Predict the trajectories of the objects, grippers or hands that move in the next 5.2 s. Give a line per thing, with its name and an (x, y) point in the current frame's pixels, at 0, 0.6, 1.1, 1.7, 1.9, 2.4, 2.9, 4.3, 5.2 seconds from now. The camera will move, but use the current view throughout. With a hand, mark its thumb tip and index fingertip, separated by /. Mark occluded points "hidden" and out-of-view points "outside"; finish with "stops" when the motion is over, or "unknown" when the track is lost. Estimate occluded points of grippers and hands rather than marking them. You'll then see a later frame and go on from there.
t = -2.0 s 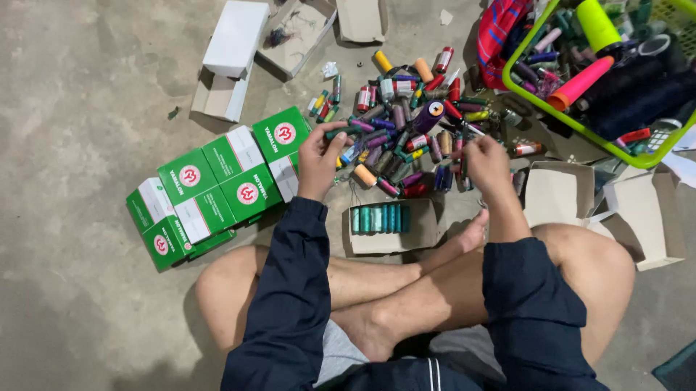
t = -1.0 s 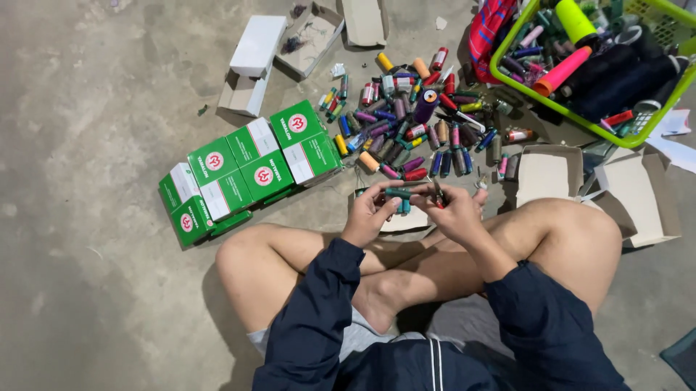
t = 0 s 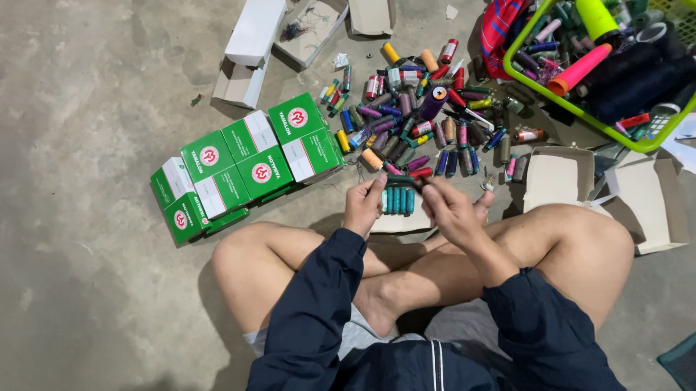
dark green thread spool: (401, 180) (406, 184) (407, 185) (410, 187) (409, 187) (405, 183) hidden hidden (420, 202)
small thread snips: (426, 187) (407, 197) (407, 197) (407, 196) (407, 197) (457, 182) (441, 203) (463, 163) (463, 163)
left hand: (382, 180)/(389, 189) (389, 182)/(395, 187) (390, 182)/(395, 184) (393, 186)/(396, 185) (393, 186)/(397, 185) (386, 180)/(393, 187) (370, 171)/(380, 169) (414, 200)/(420, 211) (355, 174)/(364, 160)
right hand: (428, 189)/(415, 187) (412, 187)/(414, 218) (409, 187)/(416, 216) (408, 187)/(415, 216) (408, 187)/(414, 215) (431, 187)/(434, 184) (439, 213)/(444, 210) (410, 209)/(398, 199) (564, 95)/(542, 79)

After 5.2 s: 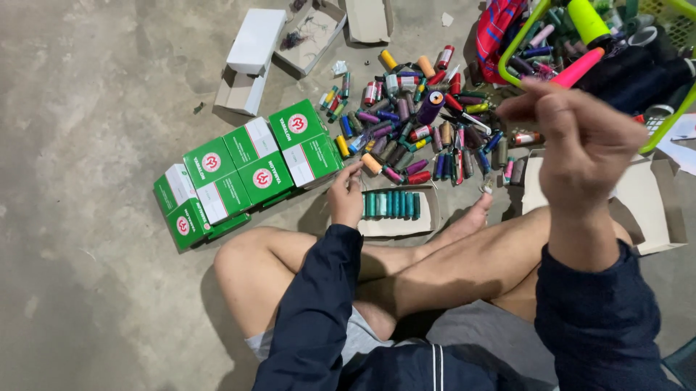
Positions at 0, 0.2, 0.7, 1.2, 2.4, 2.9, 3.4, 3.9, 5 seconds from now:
left hand: (353, 178)/(362, 164) (352, 181)/(361, 163) (392, 185)/(367, 146) (399, 192)/(384, 159) (408, 158)/(413, 141) (407, 155)/(410, 143) (404, 154)/(409, 144) (402, 150)/(400, 131) (392, 154)/(386, 138)
right hand: (548, 95)/(527, 81) (483, 100)/(475, 107) (477, 181)/(480, 157) (438, 193)/(440, 178) (503, 130)/(499, 120) (486, 126)/(496, 107) (483, 122)/(489, 101) (469, 131)/(471, 120) (421, 123)/(421, 86)

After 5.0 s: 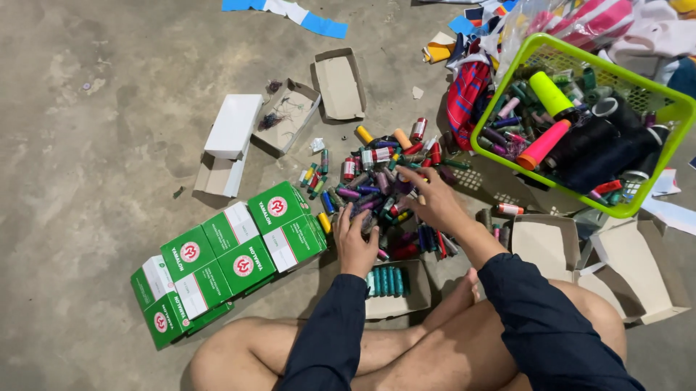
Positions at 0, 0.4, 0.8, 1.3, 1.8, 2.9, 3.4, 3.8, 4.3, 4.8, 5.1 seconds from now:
left hand: (376, 229)/(368, 212) (376, 172)/(365, 160) (352, 167)/(348, 167) (368, 215)/(359, 205) (363, 286)/(349, 263) (330, 267)/(310, 243) (352, 282)/(345, 265) (342, 268)/(343, 271) (304, 296)/(325, 284) (349, 300)/(352, 274) (312, 271)/(314, 246)
right hand: (401, 201)/(397, 167) (412, 187)/(401, 166) (417, 186)/(402, 166) (421, 196)/(423, 150) (433, 258)/(429, 226) (407, 281)/(408, 262) (409, 290)/(408, 276) (407, 289)/(407, 276) (424, 292)/(403, 274) (402, 309)/(371, 280) (454, 270)/(411, 242)

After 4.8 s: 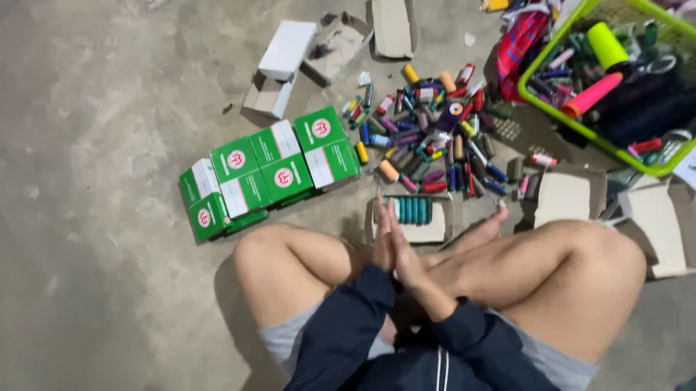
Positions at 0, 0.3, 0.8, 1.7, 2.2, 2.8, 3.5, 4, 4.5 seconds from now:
small purple thread spool: hidden hidden (388, 122) (388, 122) (388, 122) (391, 121) (398, 111) hidden hidden
left hand: (382, 204)/(385, 190) (349, 180)/(350, 166) (364, 168)/(364, 142) (366, 167)/(370, 154) (389, 170)/(384, 156) (389, 126)/(387, 119) (401, 122)/(398, 113) (404, 112)/(399, 111) (407, 119)/(401, 109)
right hand: (430, 217)/(402, 194) (486, 184)/(445, 164) (453, 186)/(455, 166) (459, 153)/(458, 178) (439, 184)/(446, 168) (433, 178)/(435, 168) (437, 171)/(439, 162) stops

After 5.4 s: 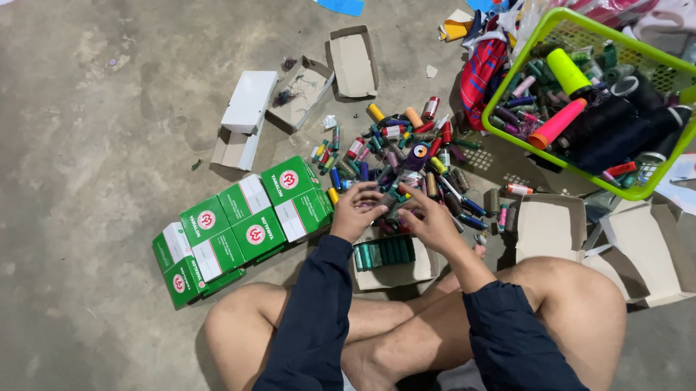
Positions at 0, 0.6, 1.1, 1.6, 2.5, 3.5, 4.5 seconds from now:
grey thread spool: (386, 202) (396, 208) (404, 200) (435, 182) (428, 188) (439, 174) (402, 205)
left hand: (387, 209)/(377, 185) (390, 205)/(392, 204) (382, 198)/(381, 197) (368, 195)/(369, 196) (381, 194)/(370, 170) (406, 211)/(410, 212) (397, 208)/(397, 195)
right hand: (401, 211)/(398, 187) (403, 210)/(398, 199) (412, 196)/(412, 195) (449, 182)/(444, 176) (440, 191)/(438, 178) (450, 180)/(447, 174) (405, 214)/(405, 194)

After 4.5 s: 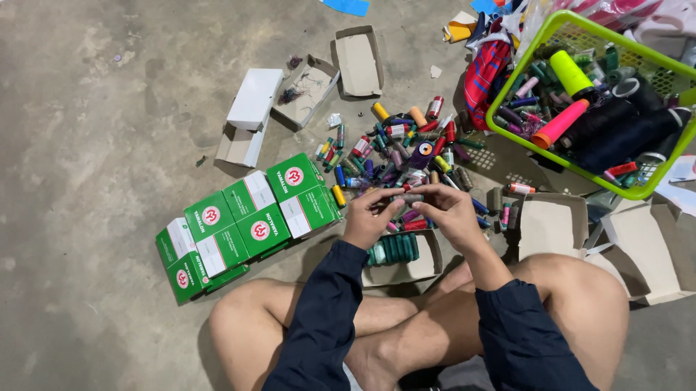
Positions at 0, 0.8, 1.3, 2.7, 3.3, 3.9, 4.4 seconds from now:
grey thread spool: (409, 199) (396, 291) (409, 310) (439, 297) (432, 277) (483, 263) (423, 287)
left hand: (404, 202)/(404, 189) (393, 295)/(394, 286) (404, 316)/(405, 305) (433, 299)/(438, 292) (425, 280)/(426, 280) (416, 278)/(423, 278) (431, 295)/(432, 266)
right hand: (412, 208)/(412, 188) (401, 305)/(397, 298) (409, 351)/(404, 347) (440, 313)/(439, 283) (436, 293)/(439, 278) (477, 270)/(487, 259) (433, 294)/(438, 278)

